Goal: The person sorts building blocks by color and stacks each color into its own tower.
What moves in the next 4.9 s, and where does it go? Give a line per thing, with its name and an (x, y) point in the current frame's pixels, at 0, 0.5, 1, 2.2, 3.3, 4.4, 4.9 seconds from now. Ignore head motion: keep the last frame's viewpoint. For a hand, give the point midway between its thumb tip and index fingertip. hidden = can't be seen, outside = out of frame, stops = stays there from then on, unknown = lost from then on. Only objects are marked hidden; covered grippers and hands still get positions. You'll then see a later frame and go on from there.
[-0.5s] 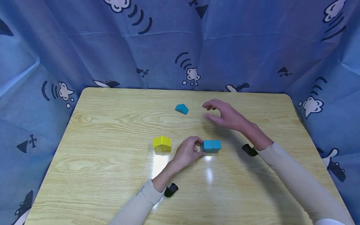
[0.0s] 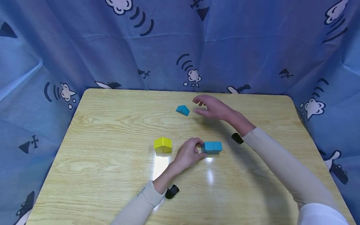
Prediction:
blue triangular block: (183, 110) (182, 109) (184, 109) (202, 117) (214, 139) (213, 145) (213, 144)
right hand: (200, 107) (189, 108) (190, 109) (208, 119) (222, 140) (219, 144) (220, 145)

